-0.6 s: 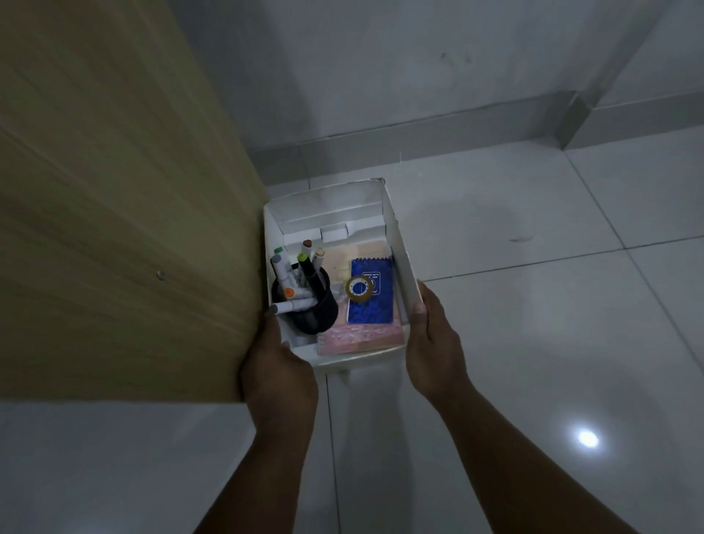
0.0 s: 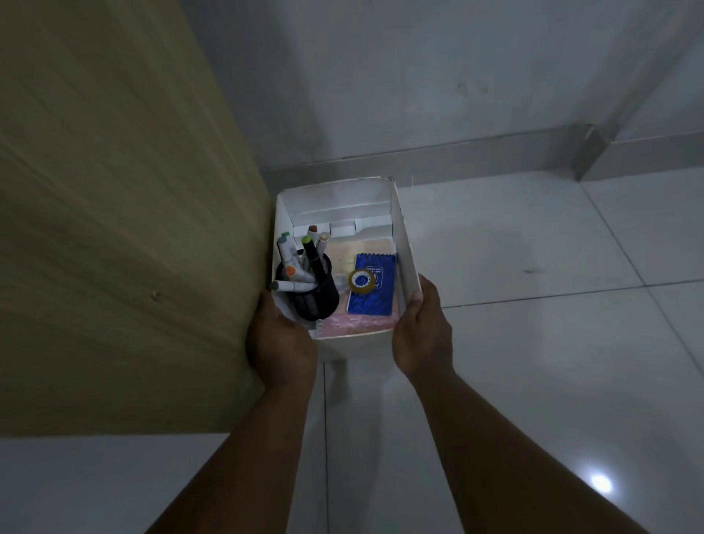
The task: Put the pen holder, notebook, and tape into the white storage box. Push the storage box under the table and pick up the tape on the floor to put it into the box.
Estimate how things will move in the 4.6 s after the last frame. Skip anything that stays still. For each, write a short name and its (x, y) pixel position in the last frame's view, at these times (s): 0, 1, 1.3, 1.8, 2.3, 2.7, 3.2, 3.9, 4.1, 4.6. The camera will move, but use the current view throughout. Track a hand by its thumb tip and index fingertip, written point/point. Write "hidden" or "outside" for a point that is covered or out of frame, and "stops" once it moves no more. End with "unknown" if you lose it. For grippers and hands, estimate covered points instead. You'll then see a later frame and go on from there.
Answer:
thin yellowish tape roll: hidden hidden hidden hidden hidden (241, 369) (241, 369) (241, 369) (246, 362) (253, 356)
left hand: (278, 314)/(272, 296) (263, 323)/(267, 329) (282, 333)/(288, 351) (491, 352)/(414, 326) (497, 453)/(406, 378) outside outside (206, 436)/(208, 392) (251, 410)/(252, 372) (253, 399)/(245, 360)
right hand: (422, 294)/(413, 279) (415, 291)/(410, 276) (403, 298)/(412, 285) (532, 382)/(554, 336) (550, 482)/(567, 407) outside/(364, 468) outside (232, 493)/(275, 420) (266, 471)/(299, 407) (254, 456)/(277, 402)

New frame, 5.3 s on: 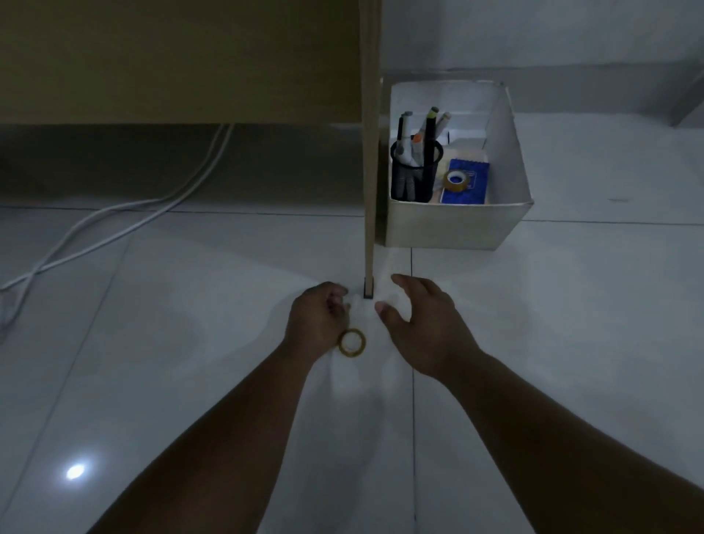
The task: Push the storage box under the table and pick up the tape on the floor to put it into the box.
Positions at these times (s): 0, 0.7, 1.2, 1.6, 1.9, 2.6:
thin yellowish tape roll: (352, 342) (412, 336) (491, 214) (474, 171) (457, 201) hidden
left hand: (346, 308)/(349, 299) (423, 348)/(410, 332) (464, 219)/(463, 177) (439, 180)/(412, 134) (437, 181)/(414, 141) (440, 181)/(417, 142)
right hand: (381, 301)/(396, 271) (420, 313)/(419, 304) (509, 205)/(499, 212) (487, 177)/(482, 175) (467, 189)/(472, 188) (461, 173)/(463, 181)

